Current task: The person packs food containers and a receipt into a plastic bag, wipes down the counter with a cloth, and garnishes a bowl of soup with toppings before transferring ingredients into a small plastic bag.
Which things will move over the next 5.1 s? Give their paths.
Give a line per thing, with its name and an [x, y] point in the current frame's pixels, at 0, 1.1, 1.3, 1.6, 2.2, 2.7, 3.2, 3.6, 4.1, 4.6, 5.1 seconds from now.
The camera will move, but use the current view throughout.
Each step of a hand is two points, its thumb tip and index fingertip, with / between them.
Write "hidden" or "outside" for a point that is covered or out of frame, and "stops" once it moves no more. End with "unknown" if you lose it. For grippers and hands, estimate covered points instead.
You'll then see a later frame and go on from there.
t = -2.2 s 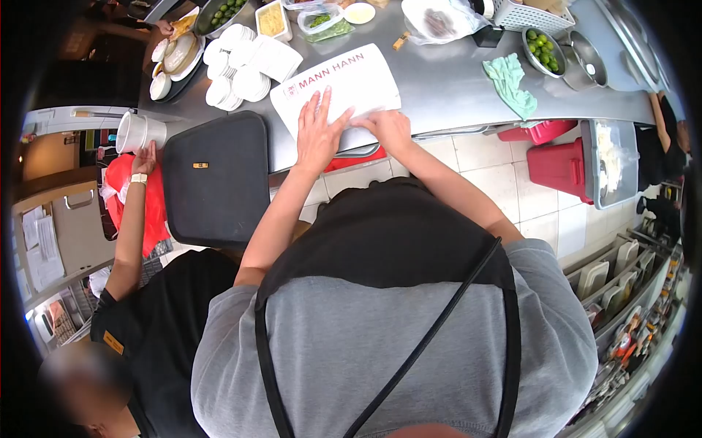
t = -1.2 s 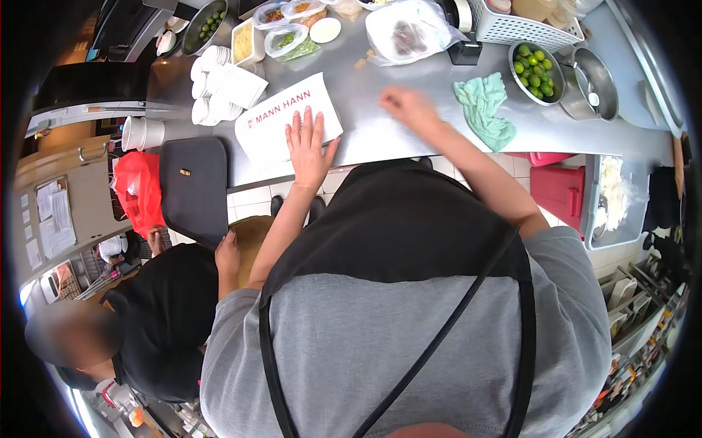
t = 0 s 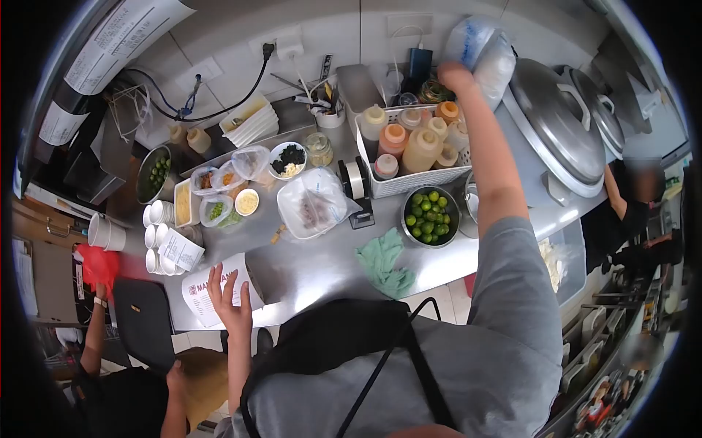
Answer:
white Mann Hann takeout box: [219, 291] [219, 291] [219, 291] [219, 291] [219, 291] [236, 288] [239, 291] [232, 295] [223, 298] stops
green rubber band: hidden [244, 267] [221, 290] [191, 296] [218, 290] [233, 285] [237, 291] [231, 299] [220, 297] [226, 291] [224, 293]
left hand: [243, 285]/[235, 273] [210, 273]/[214, 282] [184, 299]/[187, 308] [159, 295]/[161, 304] [184, 289]/[186, 290] [199, 285]/[203, 279] [205, 279]/[214, 277] [200, 303]/[205, 304] [187, 304]/[201, 301] [199, 296]/[206, 292] [190, 297]/[199, 285]
right hand: [445, 72]/[443, 72] [288, 262]/[278, 228] [263, 256]/[263, 234] [225, 271]/[222, 256] [246, 255]/[250, 254] [256, 259]/[254, 259] [244, 260]/[244, 262] [259, 277]/[259, 276] [249, 278]/[249, 281] [248, 276]/[248, 278] [242, 275]/[245, 262]

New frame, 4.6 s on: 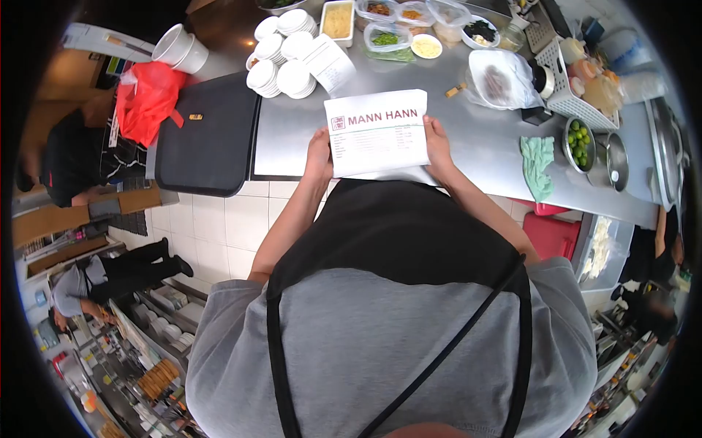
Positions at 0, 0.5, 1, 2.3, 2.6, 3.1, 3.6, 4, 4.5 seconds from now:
white Mann Hann takeout box: [377, 134] [379, 132] [383, 123] [401, 131] [397, 129] [396, 125] [403, 123] [408, 121] [401, 131]
piece of clear tape: hidden hidden hidden hidden hidden hidden [546, 108] [532, 125] [444, 146]
left hand: [328, 127]/[337, 125] [325, 121]/[334, 112] [336, 114]/[340, 106] [432, 142]/[437, 137] [427, 142]/[433, 132] [431, 135]/[430, 131] [438, 140]/[435, 138] [438, 142]/[436, 139] [445, 116]/[456, 115]
right hand: [424, 117]/[416, 120] [421, 112]/[415, 102] [414, 93]/[412, 85] [435, 148]/[435, 142] [429, 144]/[431, 141] [541, 121]/[545, 117] [557, 114]/[553, 112] [536, 125]/[532, 128] [453, 147]/[450, 150]

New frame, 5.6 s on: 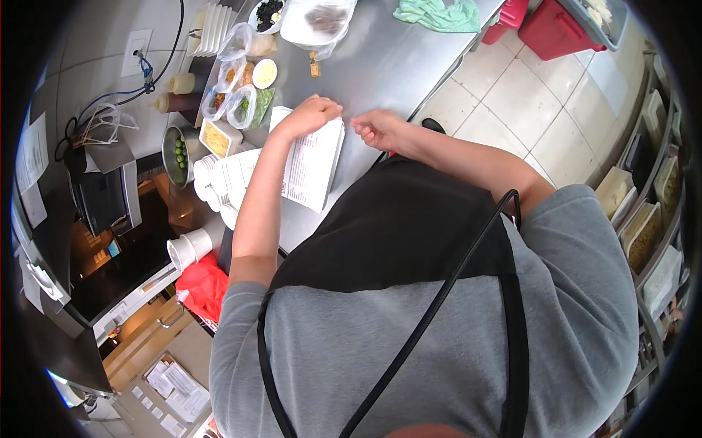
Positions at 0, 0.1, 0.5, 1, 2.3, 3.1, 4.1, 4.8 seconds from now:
left hand: [339, 108]/[337, 116] [337, 104]/[334, 112] [335, 105]/[337, 111] [347, 115]/[332, 124] [295, 184]/[278, 170] [289, 186]/[273, 186] [285, 190]/[287, 179] [288, 195]/[266, 201]
right hand: [354, 120]/[355, 124] [353, 119]/[354, 123] [346, 125]/[349, 128] [345, 131]/[351, 142] [354, 146]/[347, 133] [309, 118]/[313, 105] [305, 125]/[302, 118] [266, 123]/[245, 103]

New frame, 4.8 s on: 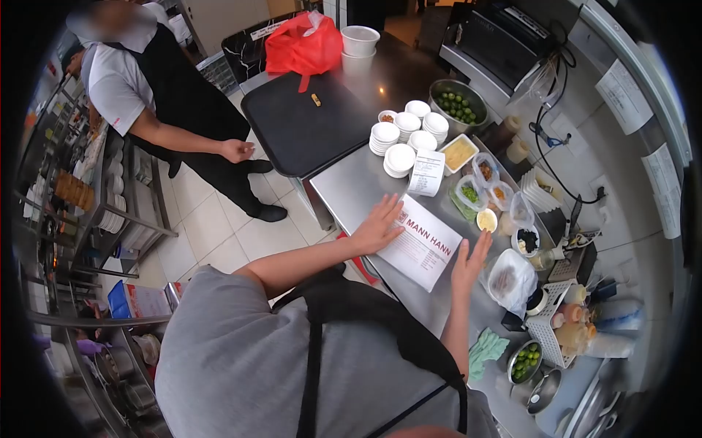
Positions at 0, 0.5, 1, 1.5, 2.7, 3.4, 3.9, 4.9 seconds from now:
black serving tray: [309, 123] [309, 123] [309, 123] [300, 124] [361, 12] [428, 47] [404, 64] [404, 61]
red bag: [304, 46] [304, 46] [304, 46] [304, 46] [304, 46] [304, 46] [304, 46] [312, 62]
round container tied in clear plastic: [307, 26] [307, 26] [307, 26] [307, 26] [307, 26] [307, 26] [307, 26] [323, 51]
left hand: [401, 229]/[401, 202] [113, 351]/[140, 359] [34, 236]/[42, 257] [35, 197]/[44, 211] [75, 97]/[71, 110] outside outside [310, 56]/[312, 56]
right hand: [465, 242]/[486, 231] [471, 240]/[476, 230] [298, 191]/[304, 185] [297, 177]/[313, 169] [366, 38]/[371, 29] [414, 56]/[420, 52] [421, 69]/[432, 67] [364, 69]/[370, 71]

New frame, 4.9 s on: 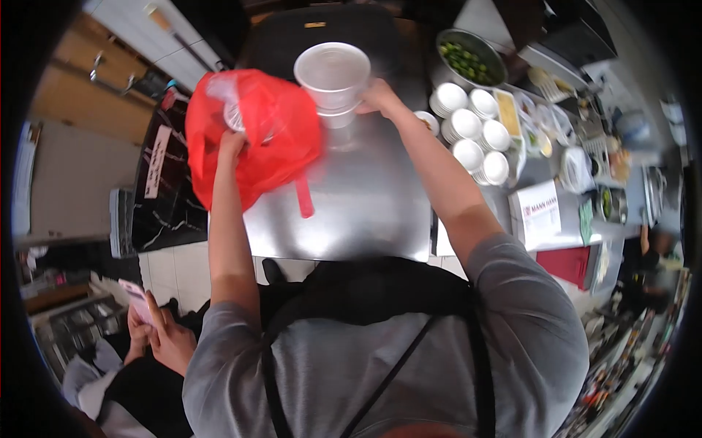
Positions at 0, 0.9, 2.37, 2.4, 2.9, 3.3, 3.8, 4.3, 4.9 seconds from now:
white Mann Hann takeout box: [536, 214] [536, 214] [484, 258] [480, 260] [369, 257] [321, 236] [321, 241] [329, 245] [318, 252]
green rubber band: hidden hidden [500, 273] [496, 274] [377, 290] [312, 270] [314, 270] [308, 274] hidden
red bag: [252, 137] [418, 253] [358, 252] [358, 252] [331, 270] [336, 311] [339, 271] [330, 284] [315, 294]
round container tied in clear plastic: [241, 112] [373, 220] [338, 190] stops
stacked white lidded tubs: [333, 83] [360, 96] stops
left hand: [247, 135]/[247, 131] [477, 234]/[477, 222] [464, 269]/[448, 256] [450, 269]/[430, 254] [347, 316]/[343, 311] [320, 343]/[316, 338] [309, 311]/[287, 295] [283, 299]/[271, 290] [239, 310]/[244, 302]
right hand: [356, 93]/[355, 88] [566, 243]/[561, 237] [516, 265]/[496, 256] [513, 266]/[493, 257] [413, 268]/[385, 256] [352, 257]/[341, 215] [348, 254]/[338, 213] [351, 260]/[329, 213] [340, 275]/[312, 235]

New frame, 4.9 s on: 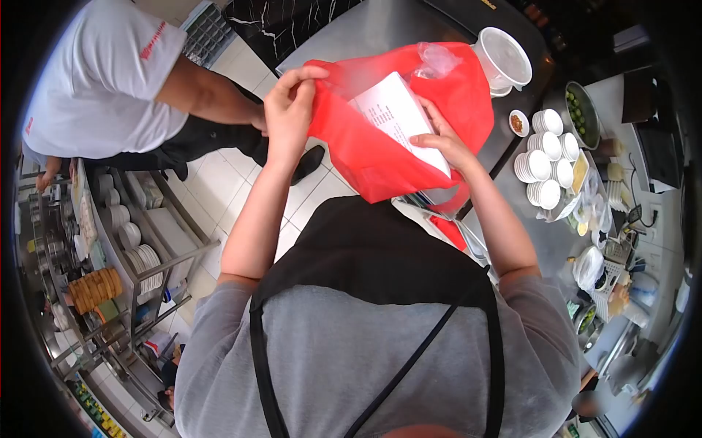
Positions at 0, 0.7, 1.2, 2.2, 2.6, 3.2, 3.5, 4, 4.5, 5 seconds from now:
white Mann Hann takeout box: [395, 120] [373, 97] [389, 111] hidden hidden [418, 92] [400, 105] [390, 124] [413, 114] [413, 114]
red bag: [397, 123] [415, 98] [430, 107] [397, 100] [415, 103] [424, 106] [418, 109] [415, 103] [454, 110] [451, 107]
left hand: [312, 80]/[329, 75] [316, 62]/[339, 67] [412, 209]/[434, 164] [385, 169]/[385, 161] [332, 102]/[330, 97] [290, 63]/[292, 56] [383, 162]/[388, 140] [367, 168]/[372, 162] [353, 159]/[357, 138] [382, 129]/[391, 99]
right hand: [414, 139]/[411, 98] [396, 99]/[394, 92] [359, 151]/[348, 120] [388, 94]/[382, 78] [363, 85]/[361, 71] [372, 90]/[373, 74] [394, 130]/[383, 104] [408, 124]/[383, 118] [510, 162]/[514, 135] [512, 80]/[510, 73]

